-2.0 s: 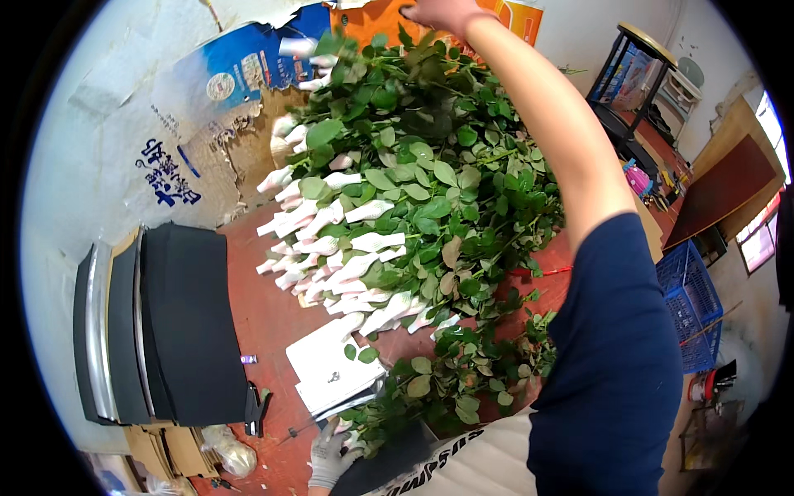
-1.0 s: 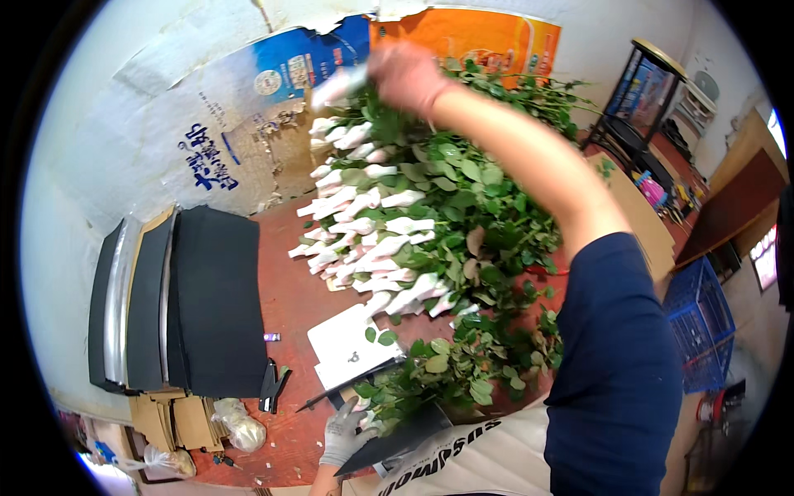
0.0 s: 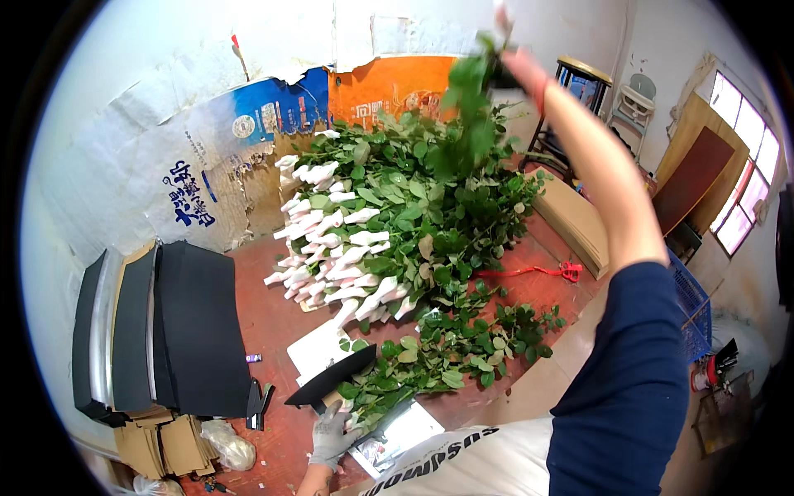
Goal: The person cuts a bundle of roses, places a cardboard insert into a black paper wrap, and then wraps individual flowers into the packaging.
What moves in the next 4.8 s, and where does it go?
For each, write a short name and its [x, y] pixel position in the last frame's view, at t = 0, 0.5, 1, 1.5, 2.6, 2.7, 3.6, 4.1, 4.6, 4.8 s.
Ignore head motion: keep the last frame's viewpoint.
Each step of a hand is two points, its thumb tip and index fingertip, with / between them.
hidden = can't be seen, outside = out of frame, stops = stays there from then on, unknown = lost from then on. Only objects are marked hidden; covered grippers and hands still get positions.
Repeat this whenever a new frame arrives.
long-stemmed pink rose: [471, 99] [518, 54] [504, 33] [638, 81] [638, 269] [634, 260] [396, 350] [379, 354] [368, 362] [368, 362]
leafy pink rose stems: hidden [361, 81] [429, 235] [429, 235] [508, 139] [505, 145] hidden hidden hidden hidden
white mesh bud sleeve: [502, 19] [633, 74] [636, 24] hidden [703, 322] [710, 303] [335, 404] [327, 396] stops
left hand: [360, 432]/[349, 417] [356, 432]/[344, 417] [388, 433]/[389, 405] [309, 394]/[309, 384] [575, 116]/[557, 113] [569, 123]/[550, 126] [371, 419]/[360, 402] [348, 429]/[340, 415] [351, 437]/[344, 436] [361, 439]/[354, 442]
right hand: [491, 51]/[492, 53] [574, 61]/[573, 52] [573, 58]/[576, 50] [660, 157]/[655, 139] [685, 299]/[690, 289] [689, 287]/[687, 269] [387, 381]/[369, 381] [380, 406]/[371, 401] [385, 425]/[371, 415] [383, 424]/[368, 415]

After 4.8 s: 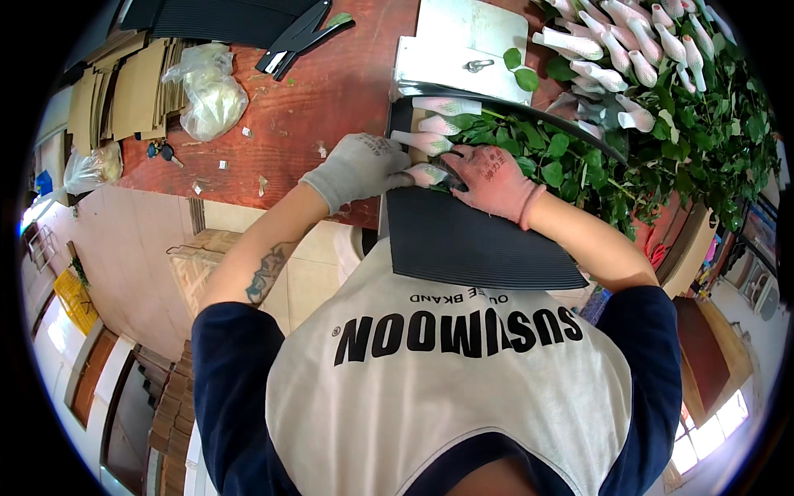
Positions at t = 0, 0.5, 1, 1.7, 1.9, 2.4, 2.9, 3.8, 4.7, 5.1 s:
white mesh bud sleeve: [424, 175] [353, 146] [368, 55] stops
white mesh bud sleeve: [422, 143] [422, 143] [422, 143] [390, 147] [330, 103] stops
white mesh bud sleeve: [439, 125] [439, 125] [439, 125] [439, 125] [439, 125] [439, 125] [439, 125] [265, 159] [274, 155] [274, 155]
left hand: [408, 180]/[392, 171] [323, 153]/[324, 143] [389, 190]/[413, 187] [356, 150]/[358, 139] [316, 135]/[319, 114] [415, 179]/[423, 160] [413, 176]/[427, 158] [354, 126]/[375, 106] [407, 159]/[430, 138] [406, 118]/[418, 96]
right hand: [452, 186]/[446, 159] [454, 178]/[444, 161] [464, 168]/[456, 143] [455, 168]/[447, 141] [453, 170]/[446, 144] [464, 152]/[468, 124] [453, 151]/[443, 120] [465, 150]/[453, 123] [467, 129]/[454, 99] [470, 123]/[450, 103]

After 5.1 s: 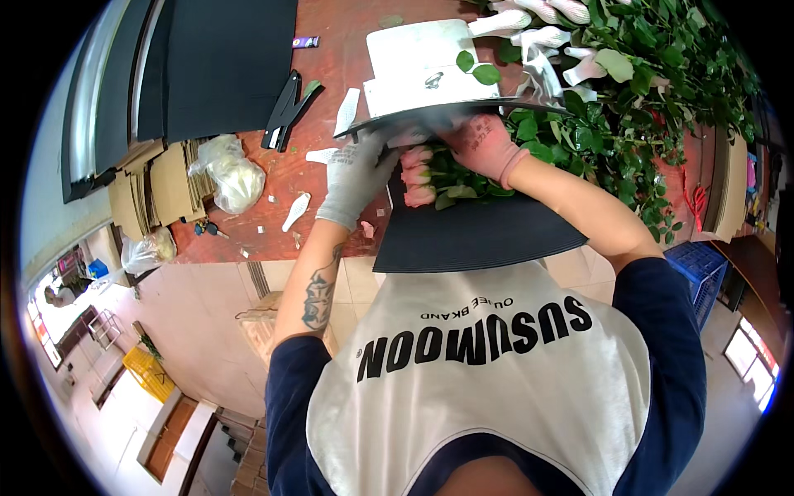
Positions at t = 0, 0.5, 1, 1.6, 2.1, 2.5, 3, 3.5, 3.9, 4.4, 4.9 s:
pink rose with white sleeve: hidden hidden [633, 36] [644, 48] [696, 38] [745, 97] [657, 100] stops
long-stemmed pink rose: hidden hidden [680, 3] [680, 3] [680, 3] [680, 3] outside hidden hidden hidden [737, 261]
white mesh bud sleeve: [407, 136] [350, 151] hidden hidden hidden hidden hidden [343, 147] stops
white mesh bud sleeve: hidden hidden outside outside outside outside outside hidden hidden hidden [701, 240]
left hand: [393, 152]/[396, 130] [353, 174]/[360, 158] [412, 158]/[411, 147] [408, 158]/[406, 151] [404, 155]/[402, 149] [407, 158]/[404, 151] [409, 156]/[409, 147] [420, 181]/[416, 149] stops
right hand: [453, 135]/[430, 124] [450, 141]/[426, 126] [434, 143]/[415, 130] [647, 19]/[639, 5] [685, 23]/[694, 15] unknown

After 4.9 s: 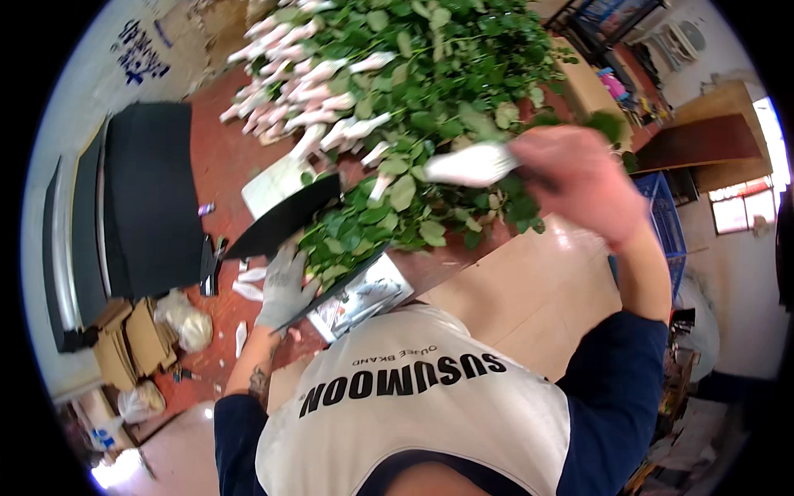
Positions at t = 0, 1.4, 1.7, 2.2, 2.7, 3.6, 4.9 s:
long-stemmed pink rose: [577, 149] [380, 219] [432, 176] [362, 209] [369, 209] stops
white mesh bud sleeve: [471, 165] [297, 230] [366, 154] [285, 234] [291, 233] [277, 236] [249, 178]
left hand: [318, 279]/[307, 251] [320, 282]/[315, 254] [322, 282]/[316, 251] [321, 288]/[316, 257] [320, 279]/[315, 252] [255, 246]/[255, 240] [214, 273]/[209, 259]
right hand: [551, 179]/[538, 156] [343, 233]/[336, 216] [403, 168]/[382, 145] [329, 233]/[314, 226] [324, 229]/[309, 224] [321, 230]/[313, 225] [338, 281]/[307, 264]

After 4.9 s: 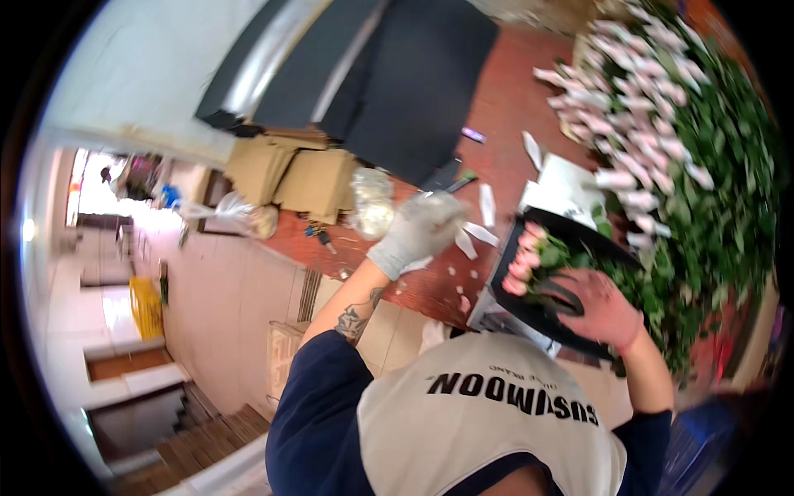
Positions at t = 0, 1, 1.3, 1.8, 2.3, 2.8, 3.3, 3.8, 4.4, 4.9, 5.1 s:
black corrugated paper sheet: [416, 93] [411, 95] [411, 93] [449, 130] [615, 232] [585, 230] [593, 226] [583, 231] [588, 233] [588, 228] [591, 235]
black plier stapler: [447, 181] [447, 181] [447, 181] [447, 181] [447, 181] [447, 181] [447, 181] [447, 181] [456, 176] [461, 180] [444, 206]
left hand: [453, 213]/[459, 198] [342, 208]/[339, 191] [327, 227]/[335, 211] [432, 114]/[432, 71] [536, 274]/[533, 277] [510, 257]/[501, 265] [511, 266]/[501, 264] [470, 189]/[478, 177] [457, 199]/[444, 171] [480, 195]/[467, 169] [477, 204]/[471, 173]
right hand: [558, 319]/[547, 284] [386, 152]/[395, 101] [401, 120]/[406, 87] [481, 229]/[448, 188] [570, 349]/[557, 311] [550, 309]/[537, 287] [538, 307]/[530, 287] [536, 305]/[527, 287] [549, 309]/[541, 290] [536, 308]/[527, 285] [548, 309]/[541, 285]

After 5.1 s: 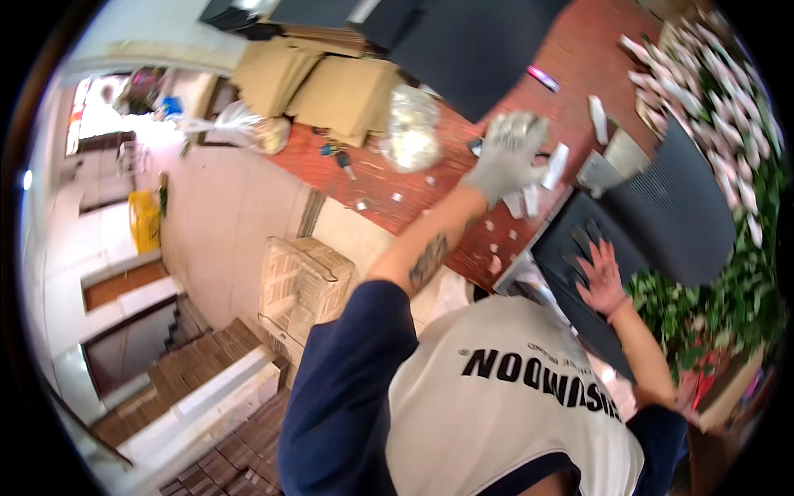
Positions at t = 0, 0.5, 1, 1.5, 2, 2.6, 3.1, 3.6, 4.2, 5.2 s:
black corrugated paper sheet: [639, 229] [632, 221] [626, 214] [628, 206] [648, 217] [634, 224] stops
brown cardboard insert: [340, 94] [338, 89] [337, 81] [323, 81] [567, 202] [588, 228] [595, 261] [593, 250] [577, 240] [580, 236]
left hand: [536, 158]/[537, 120] [364, 120]/[316, 94] [351, 117]/[294, 90] [336, 104]/[300, 91] [496, 178]/[532, 174] [547, 222]/[539, 190] [547, 235]/[549, 191] [544, 235]/[548, 191] [546, 236]/[551, 193] [529, 232]/[551, 204]
right hand: [573, 288]/[573, 260] [574, 284]/[575, 256] [574, 274]/[576, 247] [574, 273]/[575, 244] [571, 277]/[577, 239] [603, 239]/[595, 221] [607, 262]/[598, 244] [607, 251]/[599, 239] [589, 243]/[591, 252] [593, 241]/[596, 252]

